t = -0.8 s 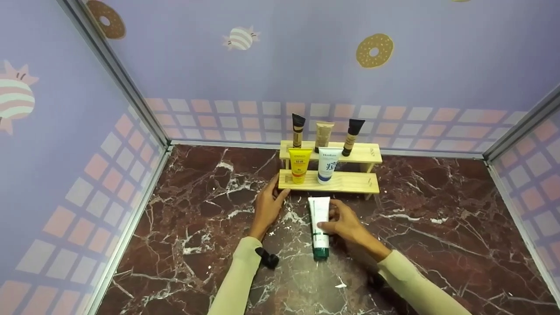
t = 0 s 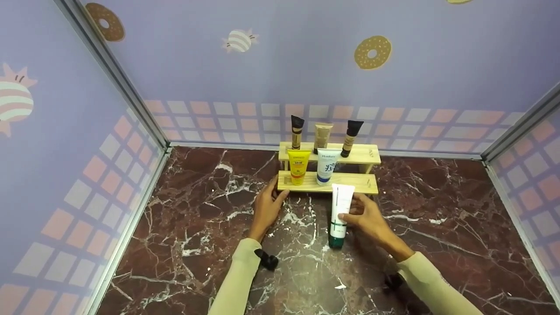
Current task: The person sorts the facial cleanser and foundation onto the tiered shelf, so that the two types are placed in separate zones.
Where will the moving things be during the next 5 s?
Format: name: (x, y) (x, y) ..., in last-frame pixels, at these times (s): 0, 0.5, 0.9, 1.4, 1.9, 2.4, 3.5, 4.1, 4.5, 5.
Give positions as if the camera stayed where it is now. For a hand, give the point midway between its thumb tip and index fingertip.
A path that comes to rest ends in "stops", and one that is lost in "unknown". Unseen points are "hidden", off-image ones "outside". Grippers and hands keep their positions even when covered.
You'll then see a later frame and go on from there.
white cleanser tube with green cap: (339, 216) (345, 214) (350, 211) (353, 203) (357, 194) (359, 186) (360, 167) (359, 165) (356, 164) (354, 167)
right hand: (339, 203) (344, 201) (348, 200) (353, 194) (356, 186) (360, 177) (359, 160) (359, 158) (355, 158) (354, 161)

